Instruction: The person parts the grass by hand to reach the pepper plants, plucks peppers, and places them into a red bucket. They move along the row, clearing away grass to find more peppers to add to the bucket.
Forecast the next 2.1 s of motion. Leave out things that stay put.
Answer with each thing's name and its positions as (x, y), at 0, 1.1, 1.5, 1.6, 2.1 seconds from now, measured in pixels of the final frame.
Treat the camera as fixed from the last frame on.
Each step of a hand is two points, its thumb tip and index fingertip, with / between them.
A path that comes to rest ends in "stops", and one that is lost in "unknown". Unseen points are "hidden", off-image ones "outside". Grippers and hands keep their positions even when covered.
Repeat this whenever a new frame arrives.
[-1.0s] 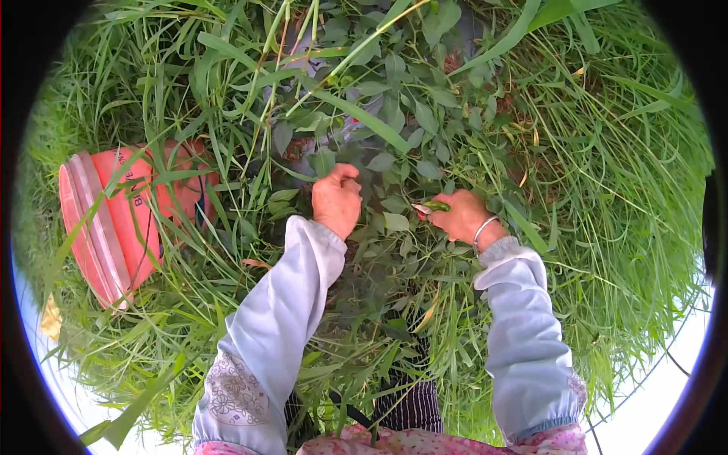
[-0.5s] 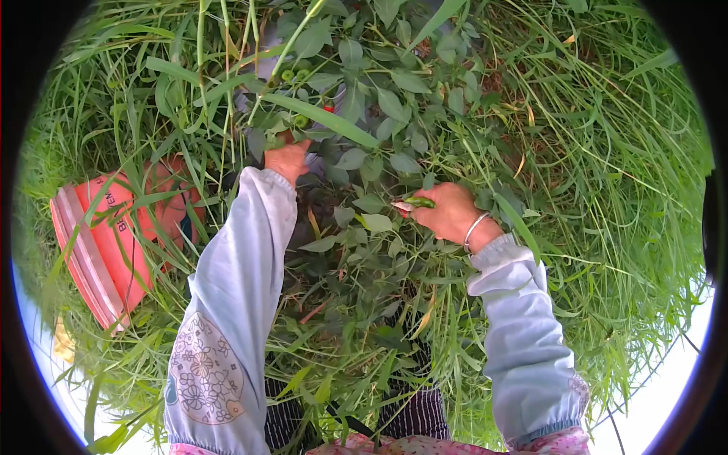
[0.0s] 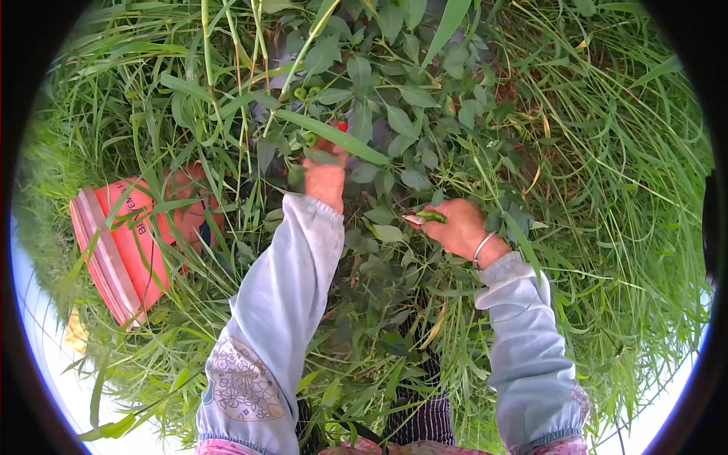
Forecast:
bunch of green peppers: (429, 216) (424, 198) (448, 202) (451, 204) (464, 203)
left hand: (328, 140)/(327, 130) (389, 229)/(389, 219) (339, 118)/(341, 110) (353, 101)/(354, 96) (366, 160)/(362, 160)
right hand: (422, 225)/(422, 212) (402, 171)/(400, 169) (434, 169)/(427, 175) (438, 170)/(430, 176) (451, 179)/(445, 185)

